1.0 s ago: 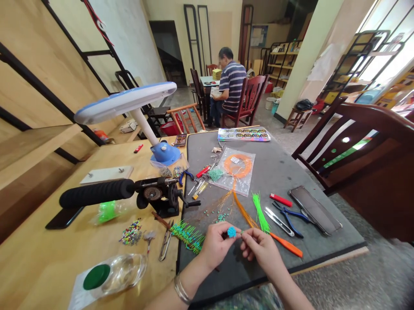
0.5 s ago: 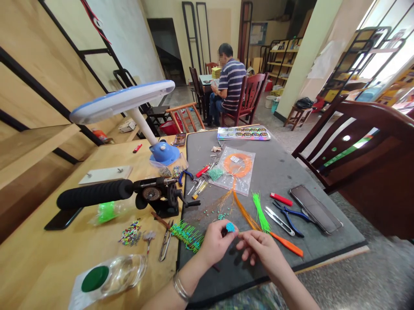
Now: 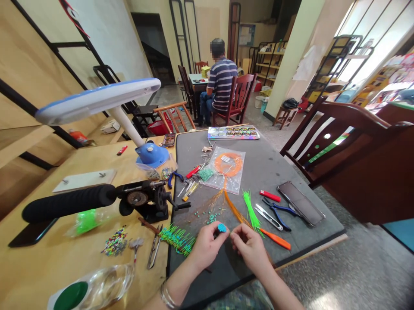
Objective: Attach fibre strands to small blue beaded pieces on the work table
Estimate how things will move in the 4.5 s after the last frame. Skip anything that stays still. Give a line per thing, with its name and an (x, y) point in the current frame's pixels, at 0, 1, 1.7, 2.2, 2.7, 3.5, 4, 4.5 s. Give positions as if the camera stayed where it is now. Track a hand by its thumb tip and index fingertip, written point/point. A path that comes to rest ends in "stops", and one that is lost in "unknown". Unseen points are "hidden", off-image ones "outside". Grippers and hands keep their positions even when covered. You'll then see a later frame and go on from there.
small blue beaded piece: (222, 228) (216, 222) (218, 223) (218, 226) (220, 227) (226, 225) (228, 227) (228, 229)
bundle of orange fibre strands: (257, 228) (245, 228) (244, 226) (245, 226) (249, 230) (248, 227) (248, 228) (250, 232)
left hand: (229, 231)/(228, 238) (224, 224)/(223, 230) (227, 225)/(225, 232) (228, 227)/(226, 234) (227, 229)/(226, 235) (223, 229)/(227, 233) (223, 231)/(229, 231) (223, 227)/(229, 226)
right hand: (230, 232)/(232, 240) (253, 237)/(249, 231) (233, 240)/(229, 234) (235, 240)/(229, 233) (233, 237)/(227, 231) (239, 240)/(231, 233) (238, 239)/(231, 233) (233, 232)/(228, 230)

